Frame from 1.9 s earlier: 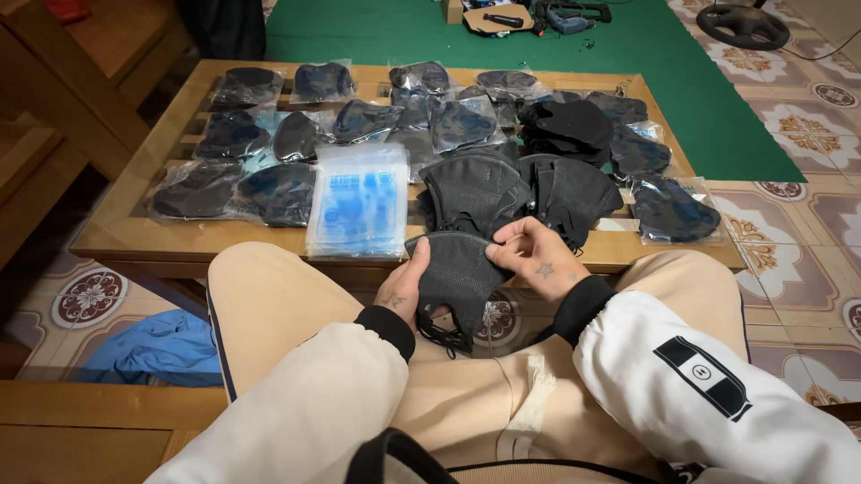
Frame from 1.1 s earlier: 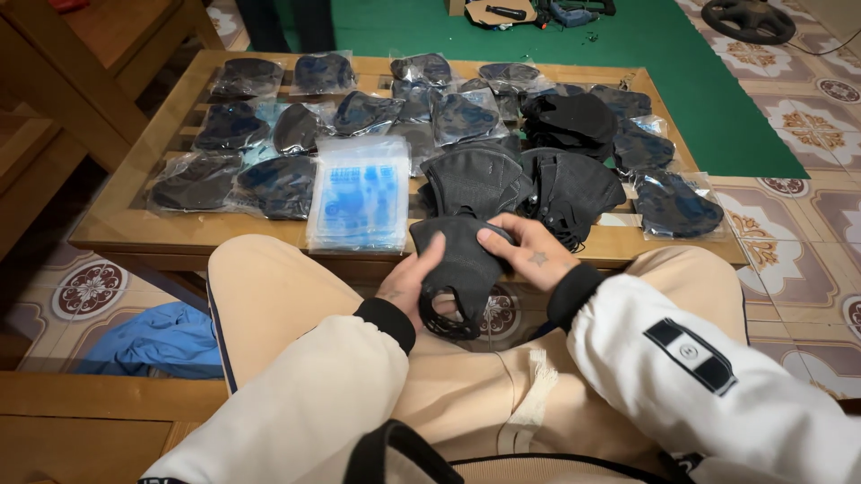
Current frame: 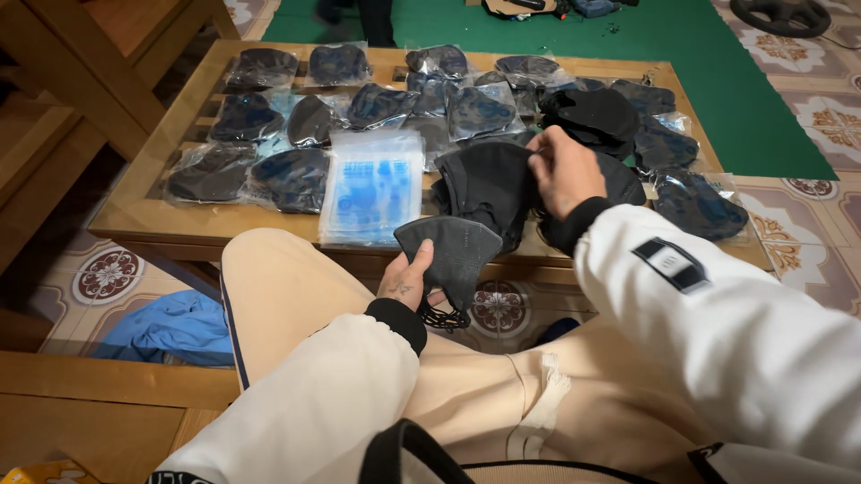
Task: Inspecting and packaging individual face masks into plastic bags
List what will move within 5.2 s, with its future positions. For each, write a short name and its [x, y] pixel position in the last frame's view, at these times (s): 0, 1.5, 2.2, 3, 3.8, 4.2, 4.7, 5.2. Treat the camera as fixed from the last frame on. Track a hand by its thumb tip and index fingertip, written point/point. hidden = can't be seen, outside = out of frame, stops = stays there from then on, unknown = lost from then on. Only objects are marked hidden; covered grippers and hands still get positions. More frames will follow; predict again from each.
stack of black face masks: [451, 258] [475, 270] [472, 270] [456, 261] [445, 254] [466, 272] [472, 270] [472, 269]
black face mask: [487, 181] [479, 266] [474, 267] [456, 256] [447, 248] hidden hidden hidden
black face mask: hidden [495, 181] [495, 181] [484, 179] [531, 233] [472, 259] stops
left hand: [426, 242]/[422, 249] [449, 200]/[454, 228] [473, 230]/[461, 241] [440, 232]/[429, 245] [435, 225]/[420, 238] [451, 229]/[443, 234] [460, 205]/[447, 239] [422, 216]/[449, 203]
right hand: [533, 159]/[533, 149] [509, 244]/[505, 252] [496, 236]/[493, 244] [511, 185]/[530, 147] [572, 202]/[569, 198] [512, 239]/[518, 235] [519, 240]/[525, 239] [506, 244]/[503, 260]

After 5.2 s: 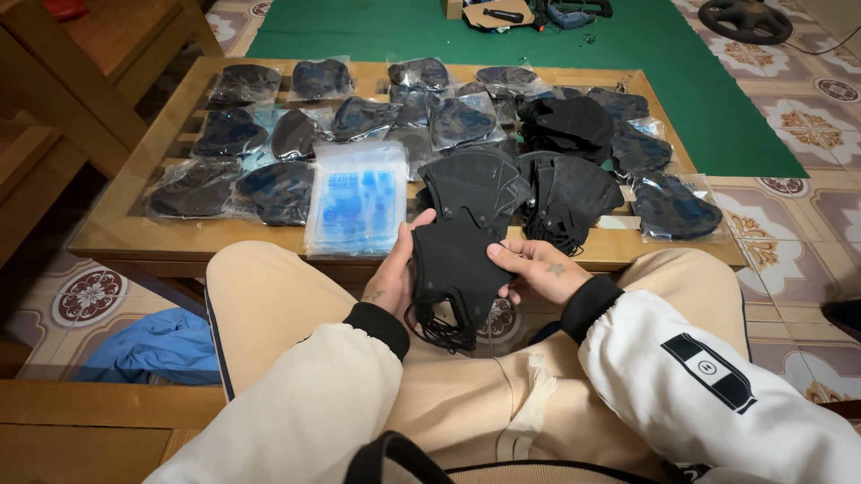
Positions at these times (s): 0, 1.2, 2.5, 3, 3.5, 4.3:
stack of black face masks: [455, 276] [448, 272] [431, 269] [446, 286] [456, 284] [457, 281]
black face mask: [456, 268] [447, 267] [432, 264] hidden hidden hidden
black face mask: [474, 186] [467, 188] [545, 201] [467, 273] [460, 280] [458, 275]
left hand: [402, 224]/[430, 212] [424, 248]/[415, 257] [415, 246]/[401, 254] [431, 253]/[428, 251] [441, 235]/[424, 257] [443, 231]/[445, 249]
right hand: [488, 249]/[485, 265] [488, 199]/[501, 171] [585, 192]/[580, 189] [506, 253]/[514, 251] [490, 254]/[499, 243] [481, 244]/[480, 255]

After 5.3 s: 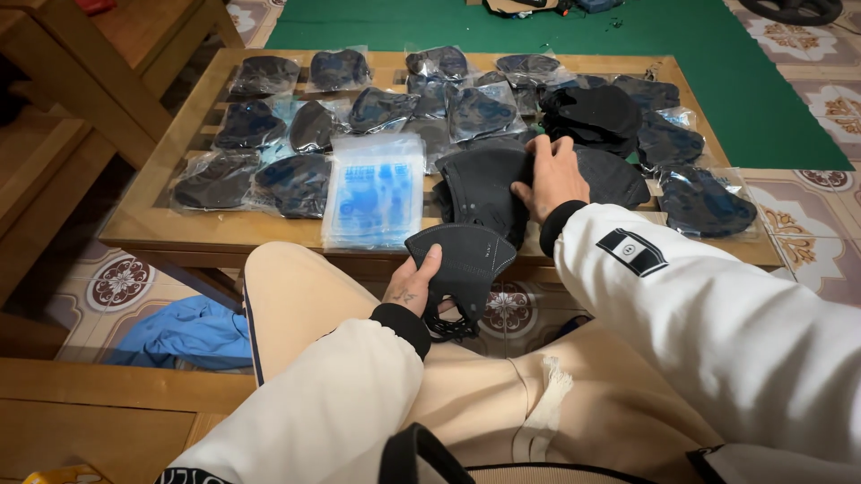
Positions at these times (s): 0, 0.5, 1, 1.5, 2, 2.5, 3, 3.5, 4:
stack of black face masks: [461, 266] [448, 254] [459, 275] [467, 274] [469, 270] [470, 274] [473, 272] [462, 272] [459, 272]
black face mask: [461, 261] [448, 249] hidden hidden hidden hidden hidden hidden hidden
black face mask: [486, 183] [529, 181] [465, 265] [471, 271] [471, 267] [472, 271] [475, 269] [462, 270] [456, 269]
left hand: [451, 242]/[434, 247] [430, 233]/[415, 240] [436, 227]/[424, 241] [449, 231]/[436, 245] [423, 224]/[447, 207] [427, 232]/[457, 215] [424, 226]/[450, 210] [459, 250]/[447, 253] [449, 253]/[438, 261]
right hand: [516, 188]/[534, 151] [578, 156]/[573, 149] [505, 242]/[509, 232] [505, 246]/[514, 235] [499, 246]/[496, 261] [500, 246]/[492, 260] [506, 241]/[492, 257] [492, 224]/[495, 225] [506, 192]/[522, 150]

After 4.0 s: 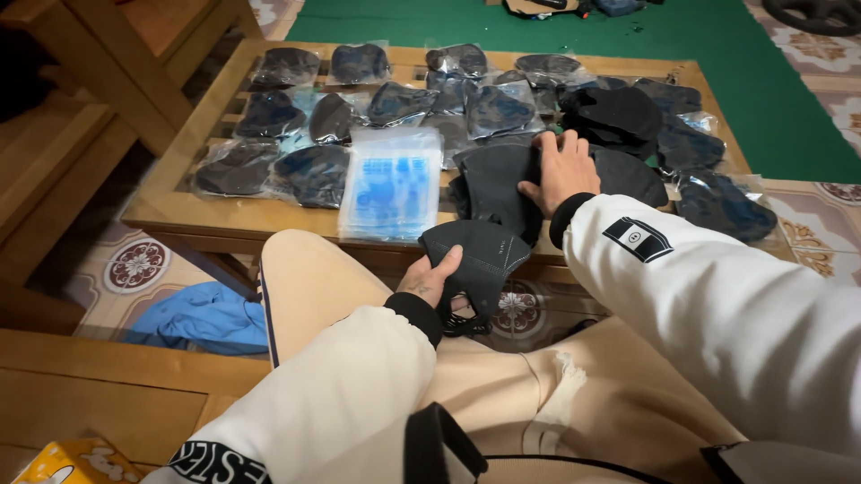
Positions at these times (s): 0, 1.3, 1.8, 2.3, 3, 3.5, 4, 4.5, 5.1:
stack of black face masks: [474, 265] [476, 271] [485, 267] [488, 274] [535, 242] [535, 245] [540, 239] stops
black face mask: [499, 180] [484, 258] [488, 260] [491, 268] hidden hidden hidden hidden hidden
clear plastic bag: [390, 184] [390, 184] [390, 184] [390, 184] [390, 184] [406, 174] [396, 168] [403, 168] [424, 179]
left hand: [465, 245]/[453, 254] [444, 226]/[445, 233] [456, 214]/[446, 233] [443, 216]/[467, 209] [375, 197]/[359, 189] [381, 192]/[351, 180] [358, 190]/[347, 179] [379, 171]/[378, 161] [418, 174]/[417, 168]
right hand: [523, 188]/[541, 146] [516, 237]/[528, 232] [517, 244]/[517, 253] [515, 251]/[515, 264] [543, 241]/[543, 238] [545, 243]/[544, 241] [548, 239]/[548, 239] [546, 243]/[545, 240] [544, 242]/[543, 233]

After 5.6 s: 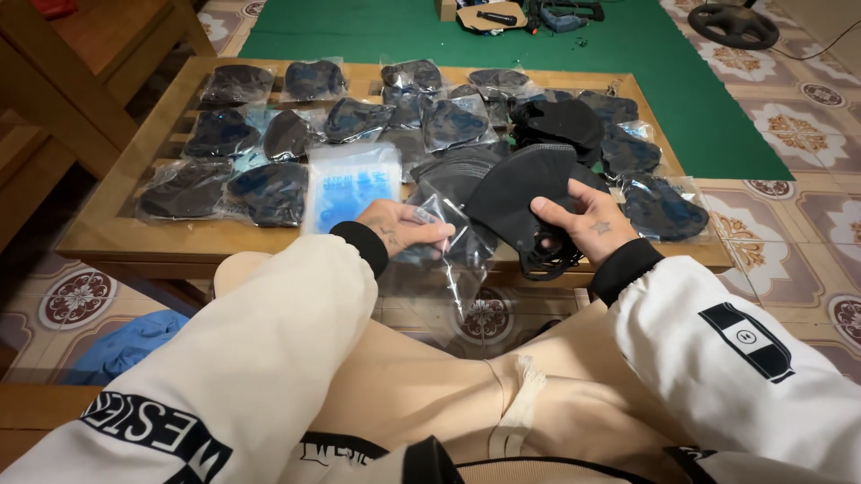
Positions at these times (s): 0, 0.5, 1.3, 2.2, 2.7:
stack of black face masks: [526, 202] [521, 196] [486, 230] [462, 244] [468, 208]
clear plastic bag: [433, 253] [449, 249] [455, 241] [464, 244] [467, 206]
left hand: [453, 231]/[444, 231] [467, 224]/[454, 218] [485, 216]/[478, 196] [453, 233]/[439, 227] [434, 185]/[443, 194]
right hand: [532, 204]/[535, 192] [516, 202]/[523, 196] [511, 235]/[511, 226] [486, 247]/[489, 240] [482, 254]/[477, 265]

